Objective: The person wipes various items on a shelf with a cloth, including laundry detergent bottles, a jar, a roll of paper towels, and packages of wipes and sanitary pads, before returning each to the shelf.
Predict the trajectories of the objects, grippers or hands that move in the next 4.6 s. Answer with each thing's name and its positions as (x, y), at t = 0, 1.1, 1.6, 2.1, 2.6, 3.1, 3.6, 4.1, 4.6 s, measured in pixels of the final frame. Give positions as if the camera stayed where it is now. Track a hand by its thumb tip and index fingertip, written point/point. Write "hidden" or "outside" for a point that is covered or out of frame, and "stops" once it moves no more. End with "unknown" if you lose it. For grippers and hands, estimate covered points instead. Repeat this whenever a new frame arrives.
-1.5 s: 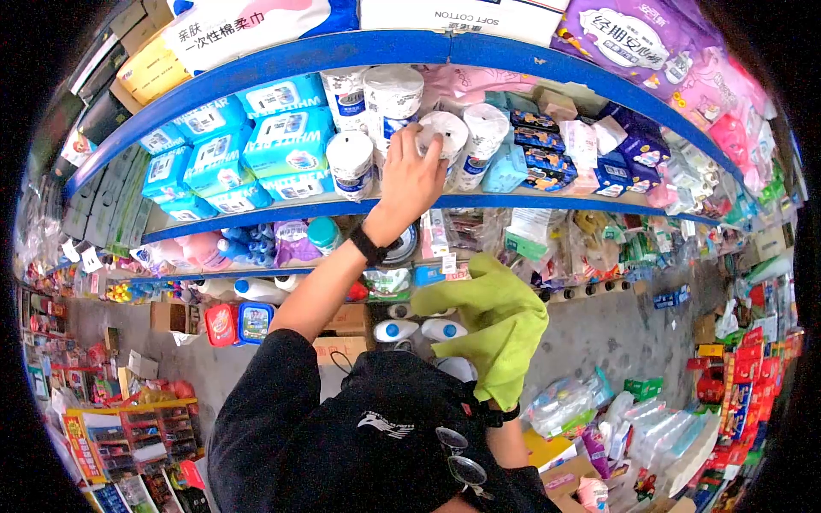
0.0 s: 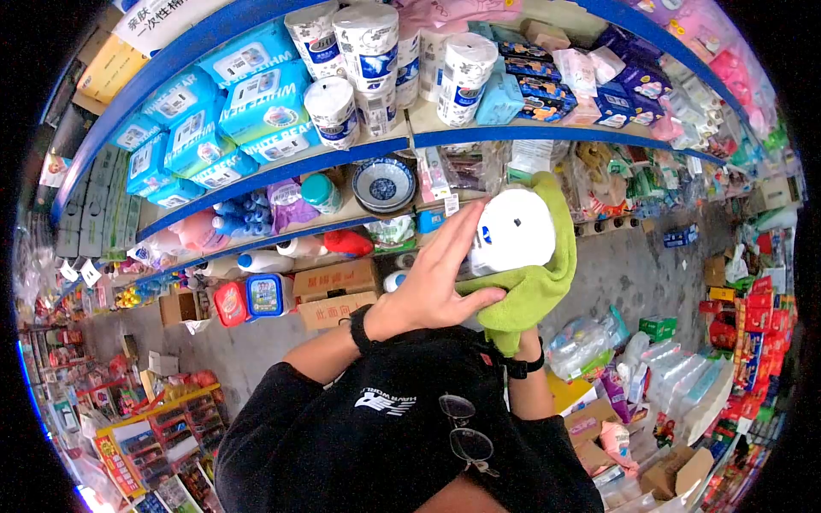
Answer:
green cleaning cloth: (536, 282) (494, 284) (502, 255) (515, 253) (522, 253) (531, 256) (547, 268) (538, 271) (523, 278)
white wrapped paper roll: (511, 233) (455, 211) (431, 208) (441, 70) (425, 66) (427, 77) stops
white wrapped paper roll: (464, 78) (464, 78) (464, 78) (464, 78) (464, 78) (500, 79) (526, 217) (498, 237) (508, 202)
left hand: (496, 290)/(481, 199) (453, 218)/(404, 125) (463, 243)/(423, 155) (467, 92)/(427, 57) (477, 74)/(467, 42) (506, 104)/(489, 58) (528, 259)/(551, 207) (508, 275)/(527, 191) (515, 250)/(486, 132)
right hand: (497, 291)/(499, 262) (471, 273)/(482, 236) (500, 235)/(494, 217) (513, 258)/(521, 233) (514, 265)/(527, 235) (522, 268)/(538, 236) (512, 276)/(545, 239) (500, 264)/(536, 225) (479, 269)/(506, 226)

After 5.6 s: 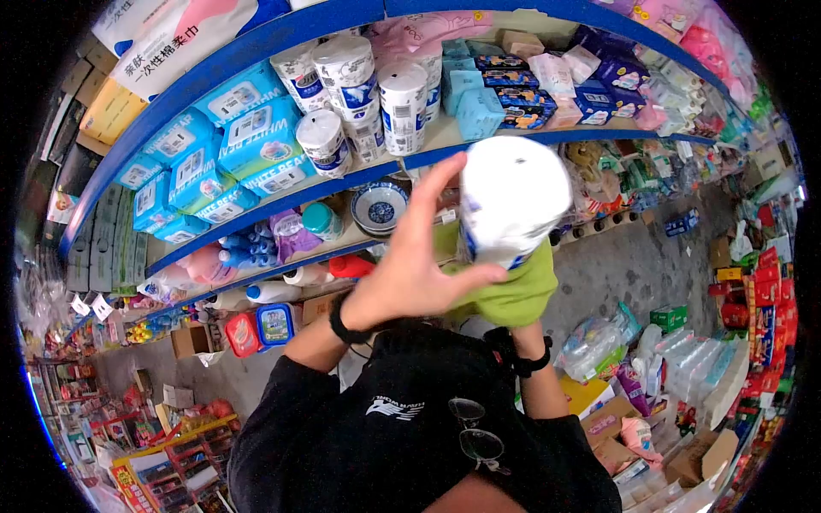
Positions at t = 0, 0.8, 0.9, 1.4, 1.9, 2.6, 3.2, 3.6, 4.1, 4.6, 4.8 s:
green cleaning cloth: (516, 290) (501, 301) (505, 270) (554, 274) (546, 270) (606, 247) (635, 218) (637, 228) (624, 207) (633, 201) (630, 203)
white wrapped paper roll: (511, 203) (443, 184) (415, 119) (471, 88) (446, 95) stops
light blue wipes pack: (480, 113) (480, 113) (480, 113) (480, 113) (480, 113) (491, 118) (610, 185) (613, 190) (596, 171) (610, 191) (601, 195)
left hand: (504, 271)/(450, 151) (444, 195)/(378, 109) (429, 117)/(343, 67) (482, 100)/(473, 69) (487, 114)/(491, 89) (491, 109)/(498, 88) (625, 206)/(623, 135) (641, 221)/(634, 148) (617, 191)/(606, 156) (643, 216)/(627, 176) (631, 214)/(613, 175)
right hand: (474, 285)/(504, 237) (488, 283)/(506, 243) (497, 280)/(515, 240) (540, 273)/(567, 241) (537, 273)/(558, 242) (593, 251)/(605, 218) (617, 219)/(622, 173) (617, 231)/(613, 174) (606, 223)/(609, 187) (618, 205)/(617, 177) (612, 210)/(613, 183)

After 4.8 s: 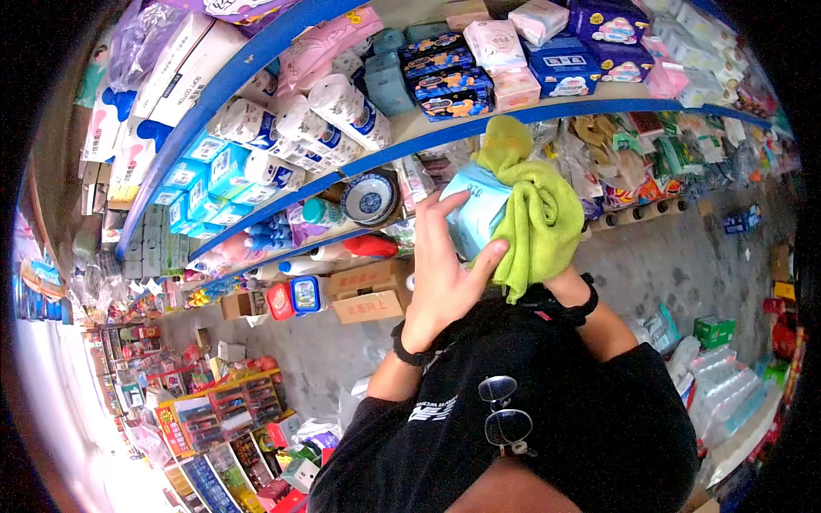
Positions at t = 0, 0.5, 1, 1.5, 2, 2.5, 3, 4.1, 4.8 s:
green cleaning cloth: (539, 215) (549, 226) (546, 217) (546, 236) (559, 218) (541, 236) (527, 187) (567, 214) (591, 235)
light blue wipes pack: (476, 209) (495, 237) (501, 205) (495, 200) (515, 186) (462, 192) (464, 198) (442, 158) (400, 106)
left hand: (495, 241)/(457, 189) (453, 220)/(472, 185) (498, 226)/(463, 169) (444, 189)/(477, 157) (497, 206)/(454, 159) (398, 208)/(412, 171) (429, 202)/(418, 176) (435, 156)/(387, 129) (415, 92)/(398, 76)
right hand: (502, 226)/(509, 189) (533, 239)/(528, 190) (521, 212)/(526, 184) (516, 233)/(525, 183) (537, 207)/(539, 176) (513, 236)/(517, 191) (490, 229)/(495, 184) (563, 233)/(571, 200) (587, 230)/(592, 209)

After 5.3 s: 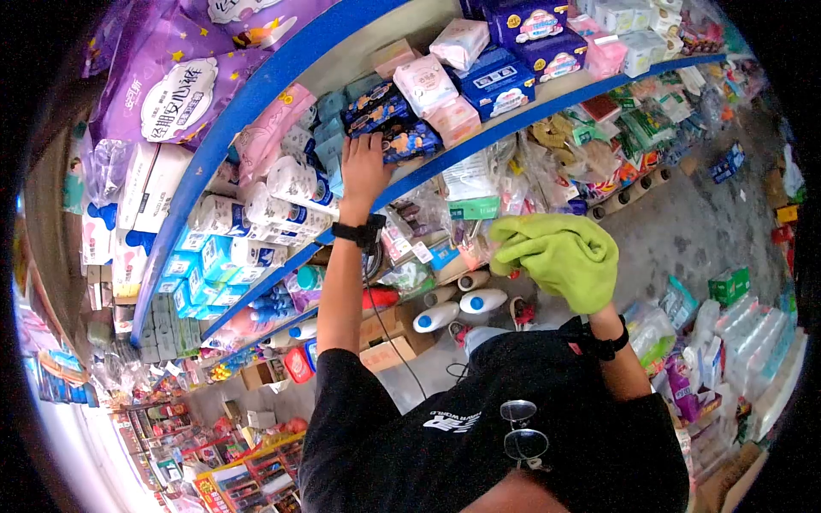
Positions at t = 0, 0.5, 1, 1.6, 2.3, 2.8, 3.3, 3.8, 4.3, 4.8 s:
green cleaning cloth: (562, 256) (535, 264) (560, 236) (538, 267) (516, 265) (500, 264) (593, 233) (599, 233) (610, 250) (591, 254)
dark blue sanitary pad pack: (408, 141) (485, 190) (502, 242) (489, 232) (393, 260) (434, 263) (427, 146) (420, 143) (409, 163) (409, 163)
left hand: (392, 162)/(379, 135) (472, 233)/(448, 210) (482, 293)/(467, 256) (464, 276)/(459, 234) (338, 267)/(372, 218) (452, 285)/(423, 228) (427, 164)/(408, 118) (432, 120)/(401, 99) (445, 85)/(406, 77) (422, 63)/(375, 63)
right hand: (547, 259)/(552, 227) (499, 242)/(516, 199) (552, 222)/(554, 190) (521, 267)/(503, 242) unknown

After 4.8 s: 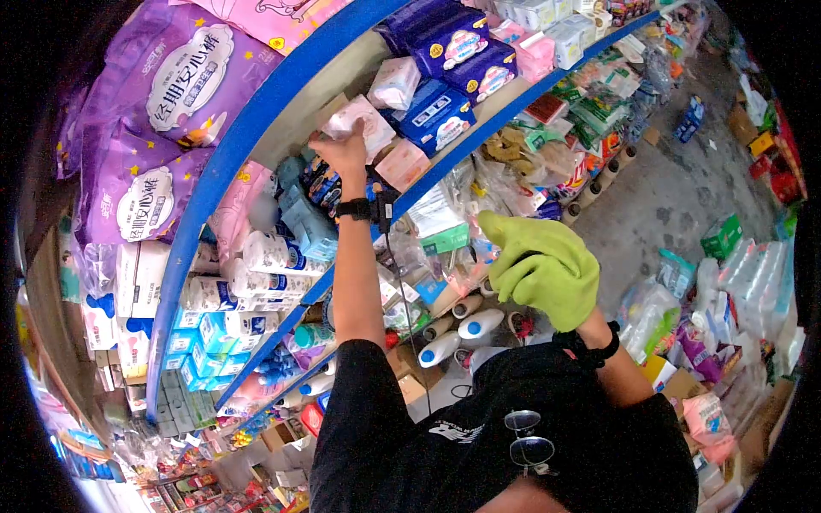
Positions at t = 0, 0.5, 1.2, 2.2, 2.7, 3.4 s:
green cleaning cloth: (545, 267) (522, 277) (528, 272) (503, 316) (464, 287) (495, 281)
pale pink sanitary pad pack: (359, 127) (473, 231) (484, 266) (444, 302) (401, 293) (382, 223)
left hand: (360, 115)/(318, 124) (448, 240)/(424, 201) (472, 311)/(454, 262) (448, 316)/(406, 267) (402, 313)/(387, 279) (358, 211)/(316, 197)
right hand: (527, 269)/(531, 226) (481, 252)/(491, 204) (530, 269)/(513, 238) (472, 318)/(468, 269) (452, 315)/(439, 287) (488, 275)/(479, 235)

